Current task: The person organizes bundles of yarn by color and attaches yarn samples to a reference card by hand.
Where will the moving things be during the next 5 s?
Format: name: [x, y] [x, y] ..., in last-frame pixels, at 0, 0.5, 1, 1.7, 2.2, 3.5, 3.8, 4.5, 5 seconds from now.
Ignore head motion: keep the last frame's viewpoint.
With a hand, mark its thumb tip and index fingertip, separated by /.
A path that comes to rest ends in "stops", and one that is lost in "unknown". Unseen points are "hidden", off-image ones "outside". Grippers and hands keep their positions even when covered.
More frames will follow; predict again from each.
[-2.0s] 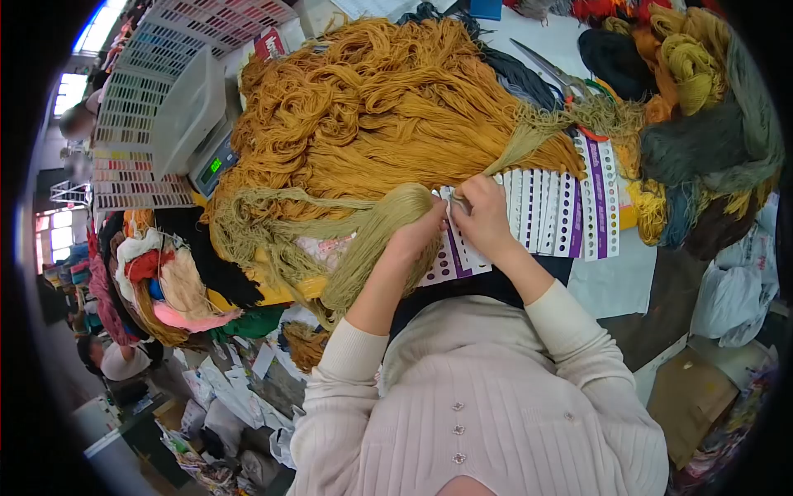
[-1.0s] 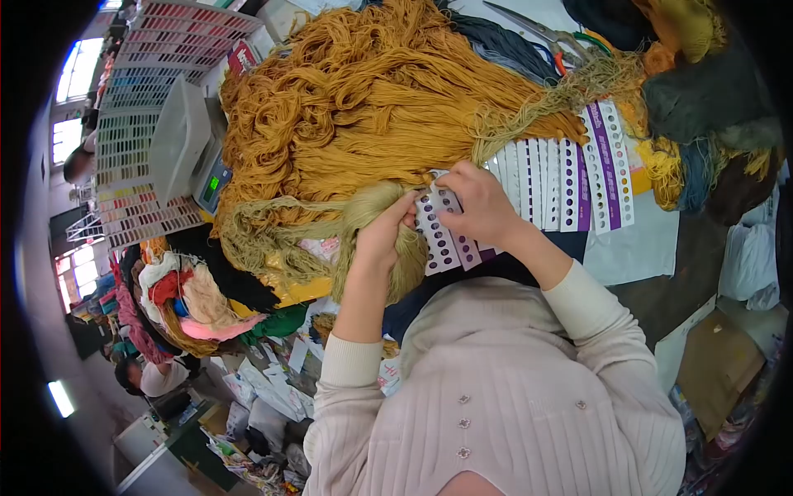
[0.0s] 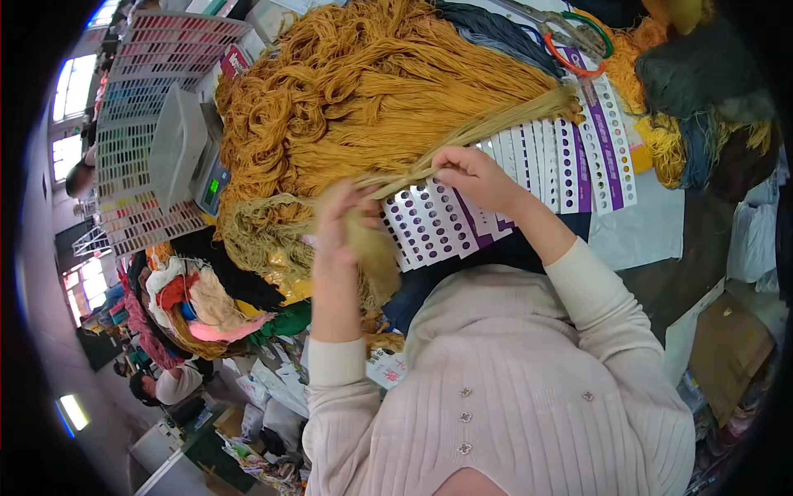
olive green yarn skein: [369, 242] [368, 213] [297, 269] [270, 352] [320, 322] [320, 332] [328, 324] [335, 321] [337, 319]
small bunch of olive yarn strands: [465, 136] [414, 182] [348, 209] [321, 213] hidden hidden hidden hidden hidden
left hand: [351, 182]/[355, 189] [406, 194]/[408, 187] [257, 242]/[265, 236] [223, 340]/[231, 328] [331, 295]/[354, 262] [345, 326]/[360, 299] [338, 307]/[361, 295] [360, 309]/[368, 289] [357, 306]/[369, 290]
right hand: [441, 182]/[437, 176] [435, 174]/[427, 172] [431, 194]/[426, 165] [408, 99]/[402, 58] [383, 260]/[387, 259] [372, 318]/[366, 316] [382, 314]/[367, 312] [384, 316]/[379, 315] [383, 316]/[377, 309]

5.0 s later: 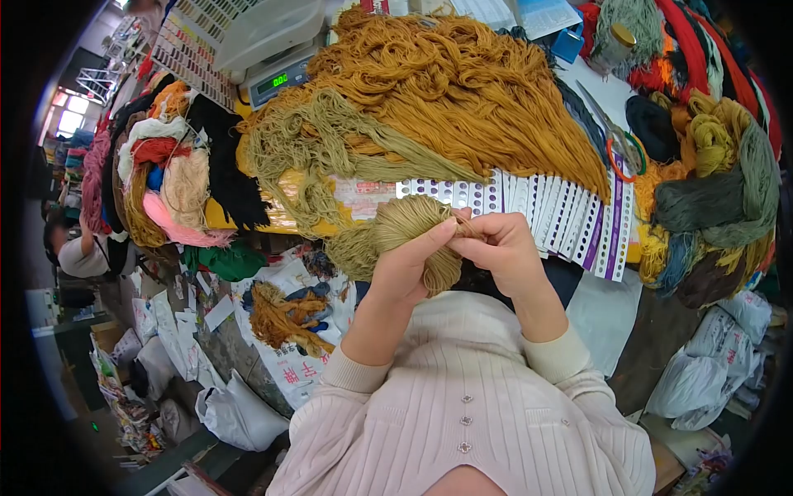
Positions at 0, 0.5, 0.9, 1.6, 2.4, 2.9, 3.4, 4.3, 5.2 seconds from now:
olive green yarn skein: [406, 228] [401, 236] [409, 237] [405, 237] [413, 237] [414, 235] [297, 249] hidden [462, 172]
small bunch of olive yarn strands: hidden hidden hidden hidden [478, 225] [478, 226] [541, 213] hidden [592, 161]
left hand: [444, 221]/[461, 214] [426, 221]/[460, 208] [448, 235]/[473, 208] [423, 222]/[463, 214] [449, 232]/[464, 224] [446, 231]/[462, 224] [230, 230]/[230, 227] unknown
right hand: [456, 246]/[451, 238] [484, 224]/[470, 225] [469, 230]/[464, 235] [482, 236]/[473, 238] [481, 243]/[476, 240] [472, 250]/[467, 245] [676, 201]/[673, 206] unknown

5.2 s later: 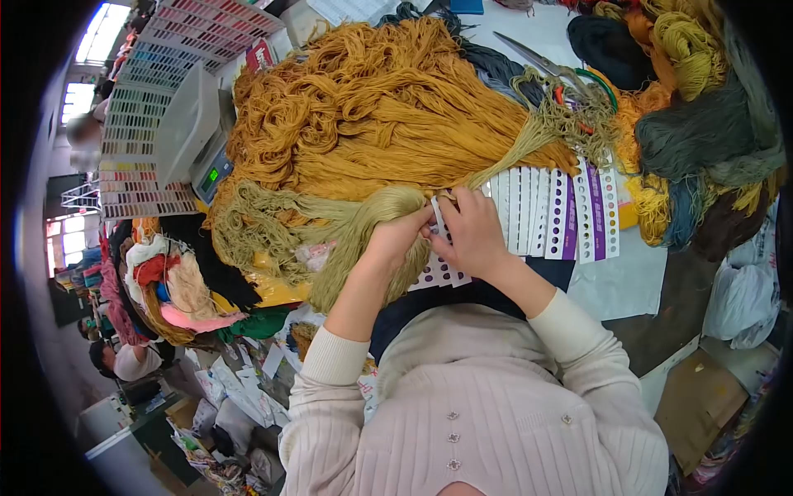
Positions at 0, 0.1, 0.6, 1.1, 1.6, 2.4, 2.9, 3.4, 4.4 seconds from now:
olive green yarn skein: [382, 217] [384, 214] [378, 214] [396, 212] [366, 255] [373, 205] [219, 304] [339, 317] [334, 322]
small bunch of olive yarn strands: [533, 136] [532, 136] [523, 144] [527, 151] [477, 168] [426, 202] [354, 213] hidden hidden
white and purple punched card: [446, 241] [448, 237] [449, 246] [460, 250] [460, 250] [460, 250] [460, 250] hidden hidden
left hand: [431, 207]/[435, 218] [433, 206]/[437, 217] [410, 206]/[416, 208] [441, 209]/[447, 215] [349, 193]/[357, 198] [400, 199]/[402, 201] [155, 280]/[158, 276] [323, 298]/[357, 275] [361, 313]/[381, 293]
right hand: [439, 231]/[446, 207] [439, 231]/[446, 208] [446, 221]/[448, 201] [460, 198]/[456, 187] [449, 207]/[444, 204] [442, 205]/[439, 190] [435, 217]/[432, 192] [417, 270]/[420, 263] [393, 316]/[384, 313]

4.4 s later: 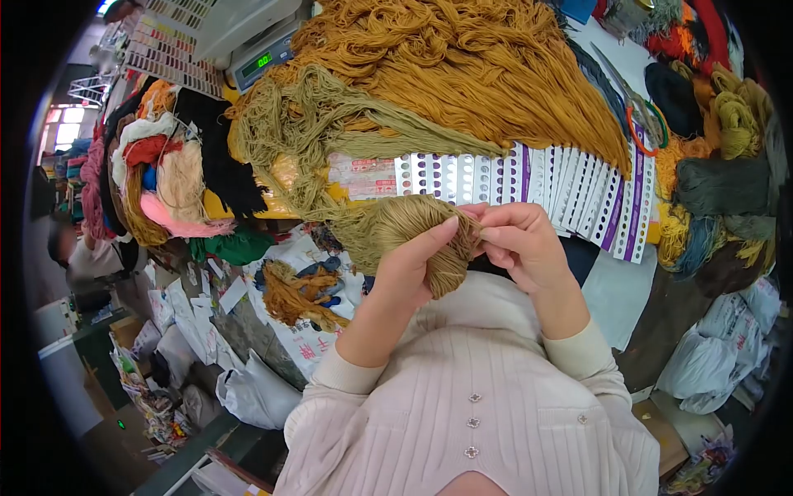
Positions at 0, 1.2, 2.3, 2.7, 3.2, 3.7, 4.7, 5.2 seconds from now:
left hand: [455, 221]/[477, 208] [444, 220]/[475, 206] [436, 213]/[475, 210] [460, 230]/[477, 219] [439, 218]/[475, 207] [442, 217]/[477, 207] [450, 234]/[465, 223] [449, 239]/[460, 229]
right hand: [489, 235]/[479, 229] [477, 227]/[466, 226] [480, 240]/[471, 232] [487, 239]/[481, 236] [498, 220]/[485, 221] [477, 241]/[472, 238] [493, 236]/[493, 233] [483, 244]/[471, 241]

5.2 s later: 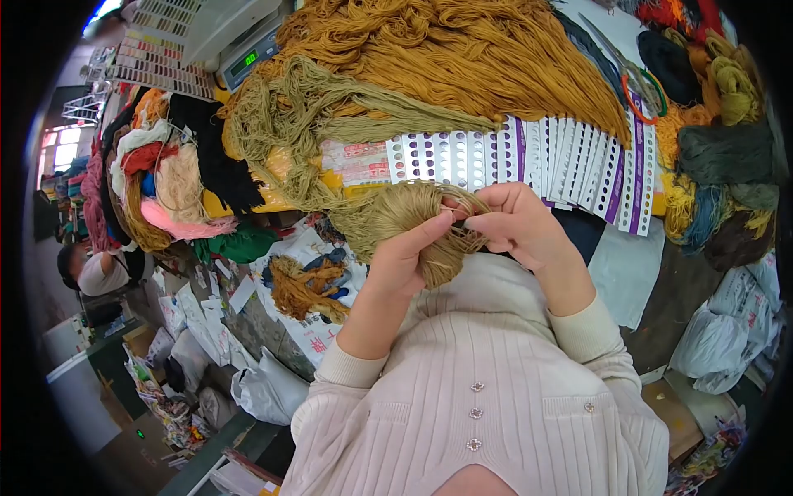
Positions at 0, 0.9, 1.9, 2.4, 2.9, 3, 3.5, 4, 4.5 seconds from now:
olive green yarn skein: [409, 216] [415, 213] [280, 253] [397, 145] [268, 236] [300, 206] [471, 122] [472, 118] [471, 115]
small bunch of olive yarn strands: [471, 201] [478, 203] [604, 149] [642, 106] [727, 164] [709, 142] [602, 114] [596, 116] [596, 116]
left hand: [439, 214]/[450, 203] [448, 214]/[463, 200] [192, 253]/[196, 243] [384, 74]/[396, 74] [206, 210]/[211, 207] [289, 148]/[287, 150] [527, 132]/[527, 139] [520, 130]/[522, 132] [510, 122]/[512, 132]

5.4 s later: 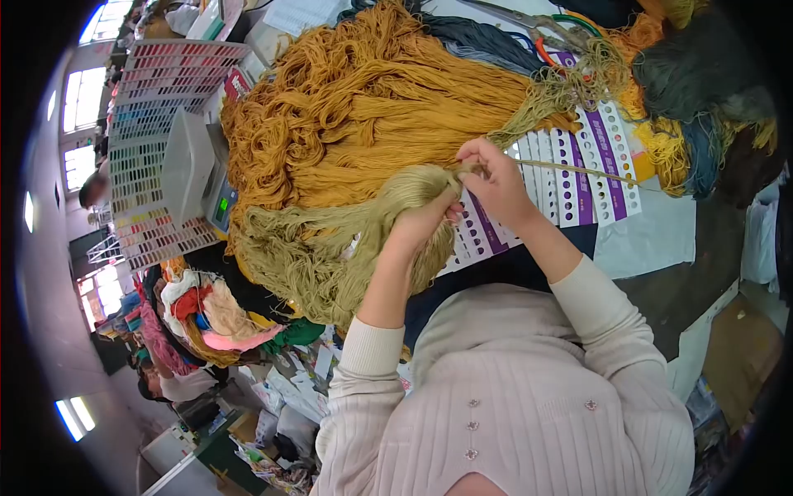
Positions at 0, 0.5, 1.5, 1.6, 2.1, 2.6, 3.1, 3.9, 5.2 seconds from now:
olive green yarn skein: [409, 198] [385, 248] [321, 268] [285, 291] [234, 389] [310, 393] [354, 350] [363, 358] [376, 346]
small bunch of olive yarn strands: [533, 112] [481, 139] [362, 209] [335, 219] [335, 226] hidden hidden hidden hidden
left hand: [454, 189]/[460, 196] [365, 188]/[376, 192] [272, 236]/[279, 233] [224, 252]/[230, 251] [180, 441]/[177, 428] [279, 355]/[290, 339] [350, 338]/[381, 307] [352, 345]/[387, 318] [386, 332]/[402, 314]
right hand: [464, 172]/[460, 160] [456, 183]/[454, 181] [450, 197]/[444, 169] [451, 196]/[444, 169] [444, 205]/[438, 181] [433, 247]/[428, 223] [394, 326]/[391, 332] [410, 322]/[404, 323] [417, 328]/[416, 331]

